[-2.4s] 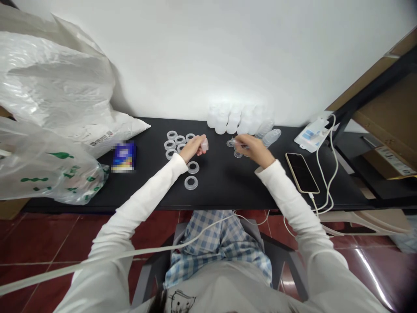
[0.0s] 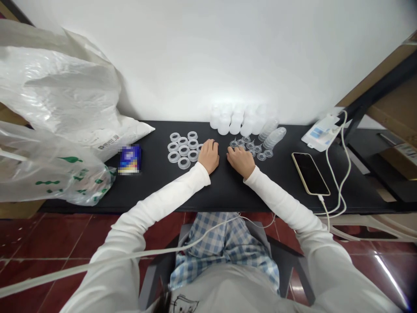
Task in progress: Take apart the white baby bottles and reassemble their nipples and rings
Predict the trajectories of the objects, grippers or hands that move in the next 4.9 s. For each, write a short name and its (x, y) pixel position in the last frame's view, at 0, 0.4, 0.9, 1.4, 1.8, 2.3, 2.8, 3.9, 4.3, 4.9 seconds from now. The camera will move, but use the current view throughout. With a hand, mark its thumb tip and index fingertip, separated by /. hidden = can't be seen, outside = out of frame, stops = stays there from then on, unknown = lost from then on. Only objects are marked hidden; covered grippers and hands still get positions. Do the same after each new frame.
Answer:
translucent screw ring: (214, 149) (219, 149) (220, 150) (214, 142) (218, 145) (223, 149) stops
left hand: (215, 153)/(218, 146) (220, 155)/(222, 147) (222, 153)/(222, 146) (209, 138)/(209, 142) (213, 138)/(213, 143) (221, 142)/(220, 146) (225, 146)/(222, 146) (225, 150)/(219, 146) stops
right hand: (229, 154)/(230, 153) (237, 154)/(236, 151) (239, 151)/(236, 149) (220, 153)/(217, 152) (225, 148)/(221, 146) (225, 147)/(227, 148) (224, 147)/(224, 145) (222, 149)/(225, 146) stops

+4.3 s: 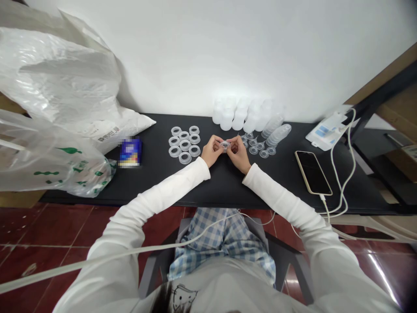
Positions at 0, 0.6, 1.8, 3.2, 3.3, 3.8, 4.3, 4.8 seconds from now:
translucent screw ring: (225, 145) (226, 144) (226, 147) (244, 131) (244, 130) (244, 130) (237, 135) (235, 137)
clear silicone nipple: (225, 146) (226, 144) (226, 148) (250, 132) (251, 131) (251, 131) (244, 136) (242, 138)
white baby bottle: (226, 119) (226, 119) (226, 119) (225, 122) (226, 128) (226, 131) (220, 135) (218, 137)
left hand: (226, 147)/(222, 143) (227, 147)/(222, 142) (229, 145)/(222, 146) (228, 132)/(220, 123) (225, 137)/(219, 127) (229, 139)/(218, 124) (217, 129)/(212, 127) (215, 127)/(212, 133)
right hand: (223, 145)/(228, 143) (221, 146)/(228, 141) (225, 143)/(229, 143) (248, 129)/(249, 127) (248, 130)/(249, 128) (249, 133)/(248, 128) (242, 139)/(242, 134) (239, 142)/(239, 135)

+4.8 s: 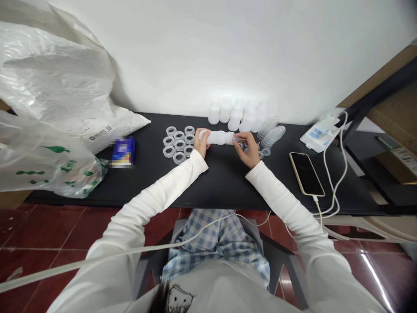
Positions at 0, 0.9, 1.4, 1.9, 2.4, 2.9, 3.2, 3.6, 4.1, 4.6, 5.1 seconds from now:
translucent screw ring: (230, 138) (230, 141) (230, 143) (233, 146) (231, 144) (234, 143) (231, 141) (228, 137) (232, 143) (238, 145) (243, 143)
white baby bottle: (214, 137) (216, 140) (216, 140) (217, 141) (215, 139) (217, 140) (213, 138) (210, 136) (214, 140) (220, 143) (225, 143)
clear bottle cap: (280, 130) (280, 130) (280, 130) (280, 130) (280, 130) (280, 130) (280, 130) (281, 130) (243, 145) (244, 145) (205, 119)
left hand: (210, 128)/(208, 133) (213, 126)/(209, 134) (214, 127)/(209, 134) (215, 135)/(211, 130) (212, 129)/(209, 133) (214, 135)/(209, 130) (208, 130)/(206, 129) (203, 127)/(203, 129) (208, 130)/(208, 131) (216, 135)/(211, 137) (228, 149)/(222, 134)
right hand: (234, 143)/(234, 136) (234, 143)/(233, 133) (227, 149)/(229, 136) (232, 146)/(231, 142) (227, 151)/(229, 137) (231, 150)/(231, 136) (264, 127)/(268, 118) (274, 124)/(276, 121) (234, 146)/(239, 140) (244, 142)/(242, 141) (250, 126)/(250, 138)

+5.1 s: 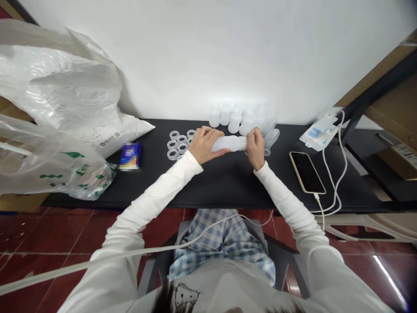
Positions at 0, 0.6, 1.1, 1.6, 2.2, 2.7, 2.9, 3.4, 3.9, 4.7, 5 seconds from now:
translucent screw ring: (242, 143) (170, 105) (173, 108) stops
white baby bottle: (225, 144) (174, 118) (178, 120) stops
clear bottle cap: (208, 124) (169, 99) (171, 102) stops
translucent screw ring: (174, 135) (174, 135) hidden hidden (216, 140) (225, 144) (226, 143) (223, 146) stops
clear silicone nipple: (239, 146) (239, 146) (239, 146) (225, 142) (225, 144) (227, 145) (226, 145) (224, 148) stops
left hand: (229, 151)/(222, 136) (179, 123)/(170, 116) (181, 134)/(168, 126) (176, 137)/(173, 133) (213, 133)/(213, 136) (225, 139)/(220, 144) (228, 142)/(221, 143) (226, 144)/(220, 145) (225, 145)/(221, 145) (224, 147)/(219, 143) (224, 147)/(218, 144)
right hand: (249, 128)/(249, 139) (230, 146)/(228, 145) (232, 146)/(229, 143) (227, 143)/(222, 139) (227, 142)/(228, 139) (228, 142)/(231, 141) (227, 143)/(231, 142) (224, 144)/(223, 143) stops

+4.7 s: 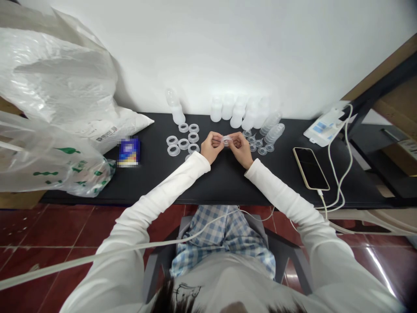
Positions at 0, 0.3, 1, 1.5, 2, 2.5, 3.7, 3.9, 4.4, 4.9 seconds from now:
translucent screw ring: (226, 140) (225, 140) (225, 143) (227, 142) (225, 140) (227, 139) (234, 133) (236, 134) (230, 140) (228, 139)
clear silicone nipple: (226, 143) (225, 143) (225, 144) (226, 144) (225, 141) (229, 138) (241, 133) (243, 134) (237, 141) (235, 140)
white baby bottle: (216, 110) (216, 110) (216, 110) (216, 110) (216, 110) (216, 110) (215, 134) (217, 133) (213, 141) (212, 138)
left hand: (226, 142)/(221, 139) (226, 142)/(220, 139) (229, 143)/(221, 141) (228, 142)/(221, 140) (225, 139)/(219, 138) (223, 140)/(219, 133) (216, 140)/(219, 125) (219, 139)/(219, 124) (212, 126)/(212, 138) (207, 121)/(210, 134)
right hand: (226, 139)/(228, 138) (225, 140)/(228, 139) (223, 143)/(229, 142) (227, 139)/(230, 141) (227, 141)/(232, 136) (231, 136)/(233, 138) (237, 137)/(238, 130) (238, 137)/(239, 131) (234, 143)/(233, 147) (230, 146)/(232, 137)

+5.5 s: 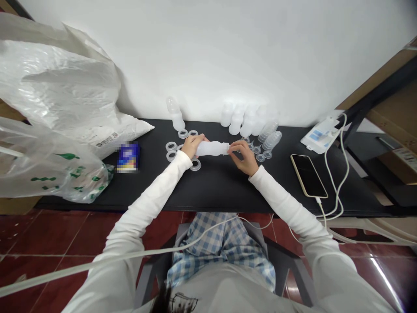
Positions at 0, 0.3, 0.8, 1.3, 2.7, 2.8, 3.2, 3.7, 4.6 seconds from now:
translucent screw ring: (226, 149) (225, 147) (230, 143) (232, 148) (235, 154) (234, 151) (223, 142) (225, 144) (232, 151)
clear silicone nipple: (233, 150) (232, 147) (237, 142) (238, 148) hidden hidden (229, 141) (232, 143) hidden
white baby bottle: (210, 149) (208, 147) (213, 145) (215, 148) (221, 151) (218, 149) (207, 143) (209, 145) (217, 153)
clear bottle cap: (276, 136) (276, 136) (276, 136) (276, 136) (276, 136) (276, 136) (277, 136) (243, 143) (237, 150)
left hand: (207, 133)/(208, 145) (206, 132)/(209, 144) (211, 138)/(214, 139) (218, 155)/(219, 140) (217, 153)/(223, 152) (215, 153)/(221, 148) (211, 150)/(209, 137) (212, 152)/(210, 137) (221, 151)/(217, 150)
right hand: (230, 152)/(228, 153) (230, 151)/(227, 145) (234, 145)/(232, 141) (236, 143)/(233, 145) (233, 142)/(231, 163) (241, 135)/(235, 153) (272, 129)/(277, 131) (251, 141)/(244, 136) (240, 139)/(233, 147)

